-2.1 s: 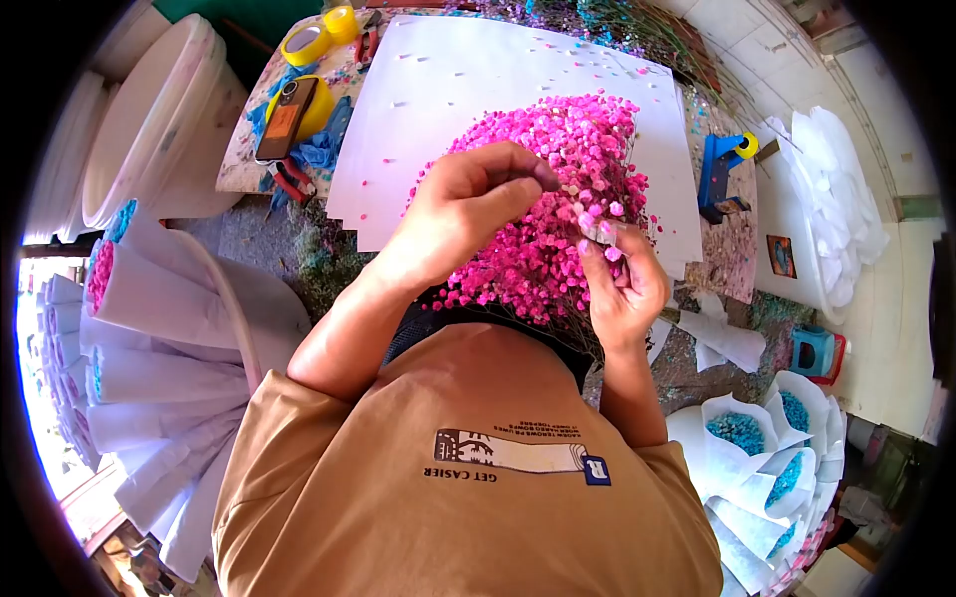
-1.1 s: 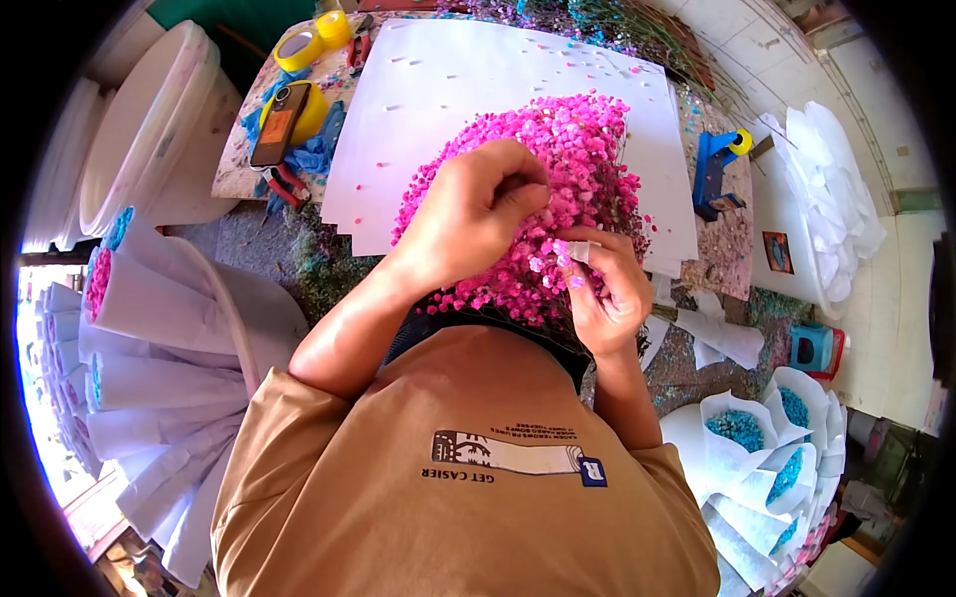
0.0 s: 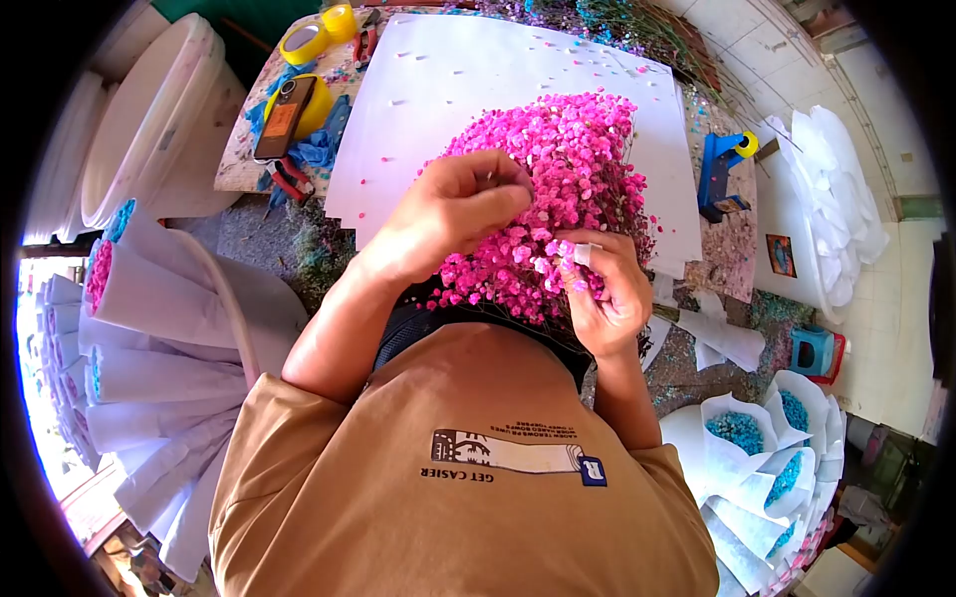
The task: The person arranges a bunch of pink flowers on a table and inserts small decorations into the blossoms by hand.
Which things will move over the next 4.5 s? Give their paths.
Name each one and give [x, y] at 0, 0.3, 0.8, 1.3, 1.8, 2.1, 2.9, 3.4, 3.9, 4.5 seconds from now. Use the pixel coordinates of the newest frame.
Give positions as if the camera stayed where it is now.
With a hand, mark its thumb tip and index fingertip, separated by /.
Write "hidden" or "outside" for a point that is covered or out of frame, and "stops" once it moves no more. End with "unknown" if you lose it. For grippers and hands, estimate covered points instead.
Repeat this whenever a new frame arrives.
left hand: [527, 196]/[530, 202] [537, 223]/[534, 208] [530, 213]/[528, 204] [535, 186]/[527, 173] [532, 183]/[525, 166] [496, 133]/[505, 145] [552, 208]/[551, 187] [533, 189]/[550, 186] [516, 250]/[547, 217] [554, 170]/[562, 153]
right hand: [564, 259]/[575, 249] [561, 259]/[570, 249] [565, 262]/[575, 252] [564, 264]/[579, 258] [567, 263]/[579, 257] [568, 262]/[582, 256] [547, 268]/[550, 261] [603, 210]/[609, 183] [591, 211]/[666, 145] [593, 182]/[614, 146]

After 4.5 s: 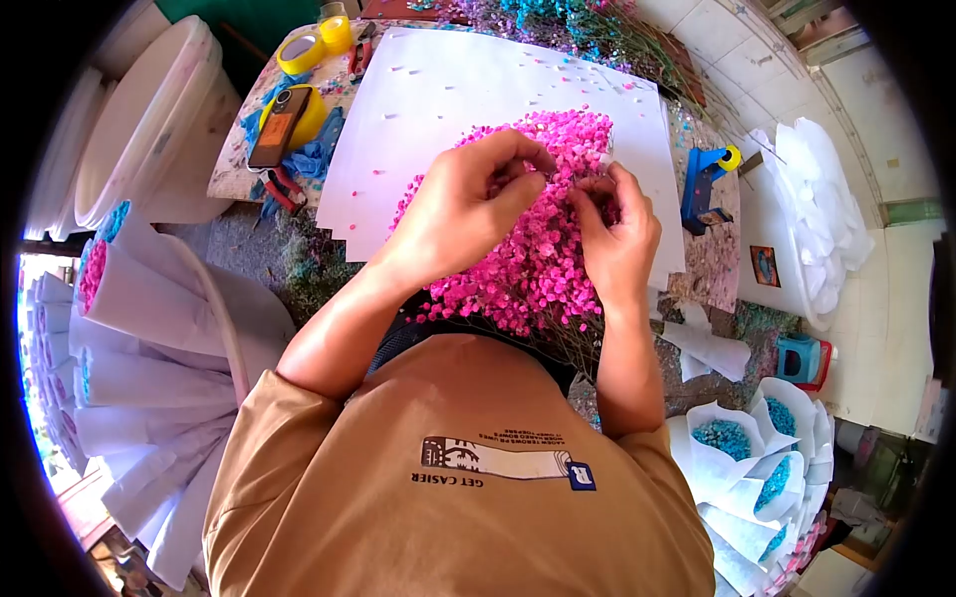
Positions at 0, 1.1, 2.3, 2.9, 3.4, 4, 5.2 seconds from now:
bunch of pink flowers: [529, 221] [538, 221] [549, 217] [535, 227] [550, 210] [547, 208] [535, 209]
left hand: [541, 185]/[550, 168] [577, 188]/[556, 186] [538, 209]/[526, 188] [454, 395]/[449, 377] [571, 300]/[586, 285] [607, 278]/[600, 281] [558, 289]/[574, 271]
right hand: [579, 196]/[599, 162] [603, 185]/[618, 166] [548, 275]/[548, 251] [612, 245]/[631, 213] [626, 242]/[638, 217] [624, 252]/[641, 229] [595, 237]/[647, 182]

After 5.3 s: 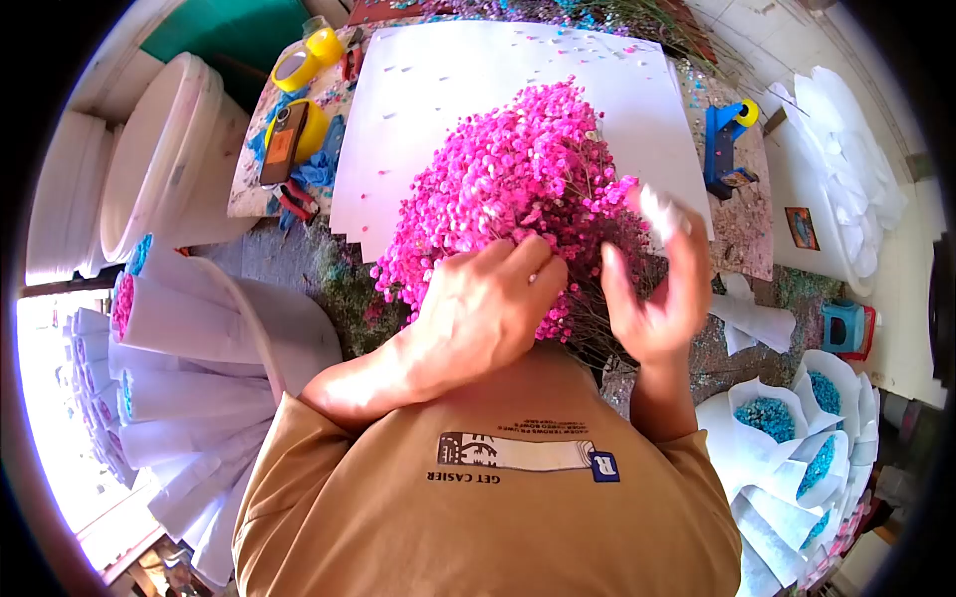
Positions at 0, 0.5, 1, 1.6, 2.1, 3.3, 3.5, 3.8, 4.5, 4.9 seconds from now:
bunch of pink flowers: [511, 191] [489, 201] [499, 200] [501, 199] [498, 207] [491, 207] [488, 208] [495, 211] [486, 210] [488, 207]
left hand: [528, 292]/[555, 271] [443, 286]/[456, 267] [466, 248]/[457, 235] [466, 244]/[460, 231] [418, 229]/[422, 231] [461, 242]/[450, 219] [451, 254]/[444, 243] [369, 236]/[362, 221] [379, 199]/[401, 213] [459, 214]/[451, 195]
right hand: [610, 245]/[636, 195] [505, 255]/[505, 238] [512, 261]/[504, 248] [507, 262]/[498, 253] [511, 256]/[509, 244] [505, 239]/[510, 221] [514, 230]/[523, 214] [528, 217]/[538, 204] [500, 250]/[510, 239] [480, 269]/[490, 255]

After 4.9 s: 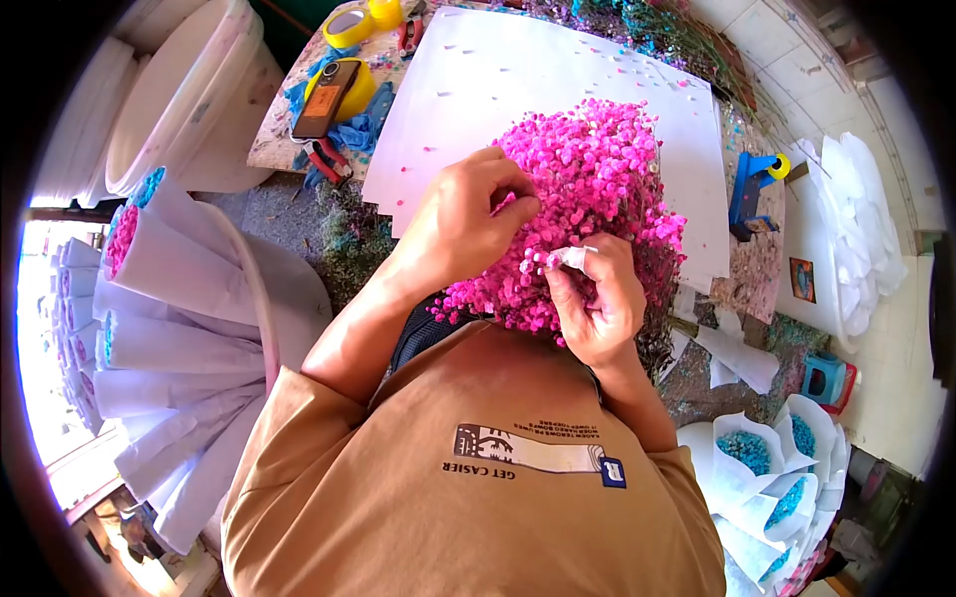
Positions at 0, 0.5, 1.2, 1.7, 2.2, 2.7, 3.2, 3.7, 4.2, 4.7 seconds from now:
bunch of pink flowers: [568, 209] [563, 209] [569, 207] [560, 214] [547, 220] [545, 221] [537, 223] [534, 215] stops
left hand: [534, 209]/[528, 188] [498, 231]/[507, 211] [507, 219]/[509, 217] [541, 179]/[553, 160] [484, 164]/[499, 161] [498, 231]/[504, 209] [518, 233]/[520, 221] [423, 181]/[437, 209] [492, 246]/[489, 225] [503, 242]/[497, 232]
right hand: [547, 267]/[566, 256] [537, 275]/[555, 262] [535, 282]/[548, 267] [528, 297]/[535, 277] [549, 281]/[564, 261] [598, 258]/[612, 236] [527, 278]/[575, 192] [582, 223]/[595, 205] [576, 228]/[598, 206] [582, 229]/[593, 212]

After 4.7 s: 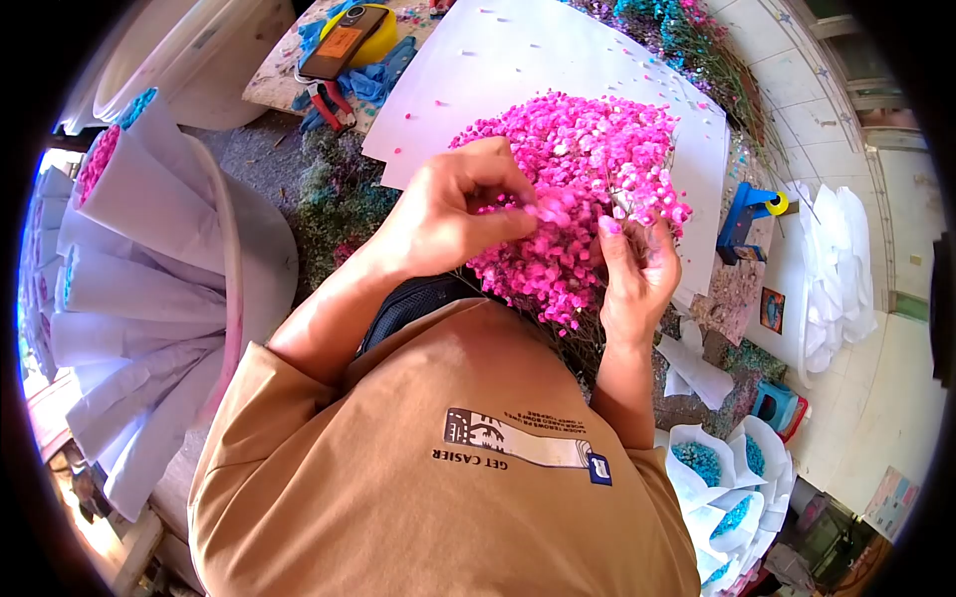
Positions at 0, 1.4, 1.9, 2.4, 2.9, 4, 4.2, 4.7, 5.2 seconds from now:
bunch of pink flowers: [571, 201] [568, 202] [571, 203] [574, 200] [576, 202] [572, 200] [551, 193] [541, 200] [552, 198]
left hand: [535, 224]/[529, 212] [510, 133]/[524, 162] [531, 176]/[538, 184] [534, 213]/[541, 190] [560, 174]/[558, 182] [493, 201]/[504, 230] [549, 324]/[536, 326] [468, 161]/[461, 161] [448, 177]/[447, 168]
right hand: [605, 226]/[618, 211] [589, 252]/[616, 219] [590, 259]/[604, 223] [582, 265]/[600, 232] [575, 267]/[590, 234] [610, 221]/[603, 214] [628, 216]/[617, 226] [621, 221]/[612, 224] [594, 292]/[643, 224]

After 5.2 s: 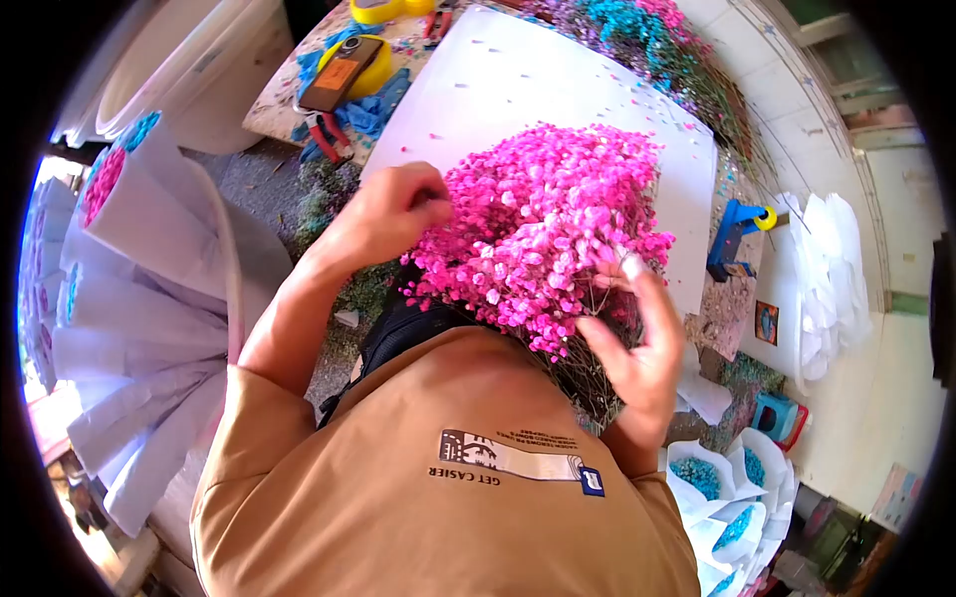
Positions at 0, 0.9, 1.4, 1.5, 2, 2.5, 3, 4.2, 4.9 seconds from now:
bunch of pink flowers: [541, 231] [639, 214] [596, 207] [603, 208] [593, 208] [615, 215] [612, 216] [578, 209] [591, 210]
small sprig of white buds: hidden hidden hidden hidden hidden hidden hidden [458, 266] [430, 242]
left hand: [443, 212]/[442, 203] [518, 255]/[525, 228] [562, 352]/[586, 325] [559, 329]/[583, 303] [511, 286]/[515, 266] [589, 277]/[610, 252] [603, 280]/[593, 264] [478, 273]/[471, 276] [474, 239]/[469, 229]
right hand: [582, 320]/[627, 254] [684, 288]/[728, 244] [646, 276]/[691, 241] [655, 292]/[714, 256] [591, 262]/[612, 235] [616, 279]/[619, 265] [588, 296]/[595, 278] [517, 233]/[530, 227] [555, 220]/[559, 218]

